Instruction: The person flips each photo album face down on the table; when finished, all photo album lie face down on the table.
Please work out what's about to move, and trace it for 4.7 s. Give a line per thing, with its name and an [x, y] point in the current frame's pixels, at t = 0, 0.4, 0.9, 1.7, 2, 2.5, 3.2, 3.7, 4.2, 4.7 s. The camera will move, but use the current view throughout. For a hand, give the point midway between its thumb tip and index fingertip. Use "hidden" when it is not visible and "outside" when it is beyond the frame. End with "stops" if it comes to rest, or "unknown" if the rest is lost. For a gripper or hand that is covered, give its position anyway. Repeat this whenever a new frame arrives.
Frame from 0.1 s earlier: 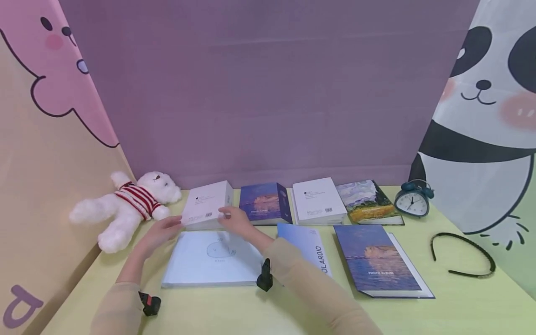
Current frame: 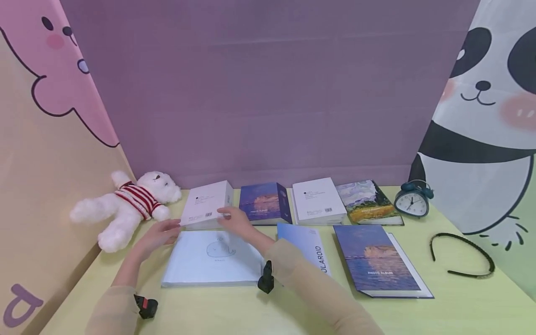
wide pale blue photo album: [214, 258] [214, 258] [214, 258] [213, 258] [213, 257] [215, 253] [220, 252] [228, 252] [228, 251] [224, 243]
left hand: [194, 222] [190, 237] [193, 243] [192, 235] [191, 229] [192, 223] [193, 220] [201, 227] [213, 229] [216, 232]
right hand: [230, 214] [218, 232] [209, 250] [206, 253] [205, 249] [197, 248] [196, 245] [206, 227] [217, 221] [226, 214]

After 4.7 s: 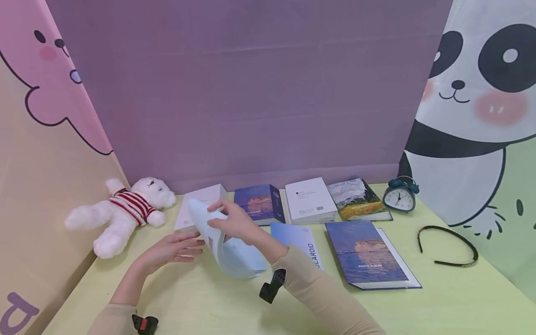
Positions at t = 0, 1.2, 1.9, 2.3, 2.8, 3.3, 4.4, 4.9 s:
wide pale blue photo album: [219, 244] [209, 248] [212, 256] stops
left hand: [211, 233] [208, 242] [210, 250] [212, 252] [213, 250] [214, 249] [264, 237] [284, 243]
right hand: [220, 215] [243, 223] [257, 240] [256, 250] [255, 254] [257, 251] [291, 242] [304, 253]

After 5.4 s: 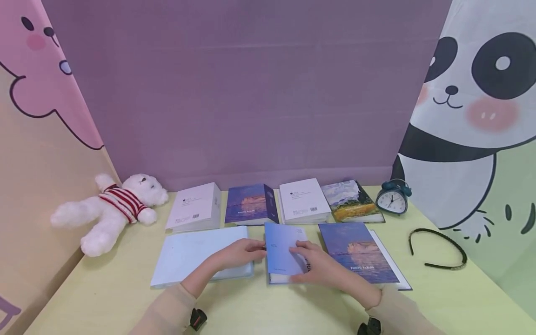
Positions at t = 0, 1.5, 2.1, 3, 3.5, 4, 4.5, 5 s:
blue gradient Polaroid album: [290, 251] [283, 242] [281, 240] [302, 243] [295, 249] [293, 252] [291, 249] [290, 249]
left hand: [278, 244] [277, 239] [278, 234] [296, 248] [288, 252] [285, 251] [285, 250] [284, 244]
right hand: [299, 259] [296, 245] [291, 237] [320, 227] [317, 237] [314, 242] stops

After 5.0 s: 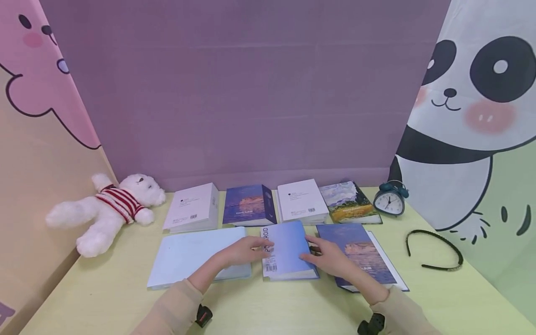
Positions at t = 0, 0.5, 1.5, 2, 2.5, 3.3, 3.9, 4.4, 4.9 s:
dark blue sunset photo album: [357, 256] [357, 256] [357, 256] [362, 258] [361, 256] [358, 248] [356, 247] [350, 242] [346, 237]
left hand: [282, 245] [289, 238] [338, 241] [345, 245] [343, 244] [338, 238] [340, 236] [345, 234] [342, 227]
right hand: [311, 242] [327, 232] [369, 250] [373, 252] [375, 253] [368, 246] [359, 251] [360, 241] [358, 231]

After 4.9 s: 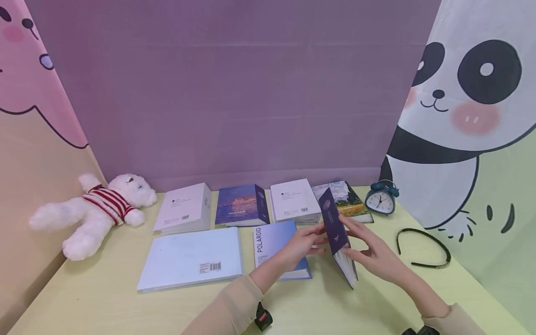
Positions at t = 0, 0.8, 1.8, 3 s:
dark blue sunset photo album: [338, 236] [347, 240] [352, 246] [351, 252]
left hand: [335, 227] [337, 227] [349, 253] [347, 258]
right hand: [350, 230] [361, 232] [375, 230] [376, 246]

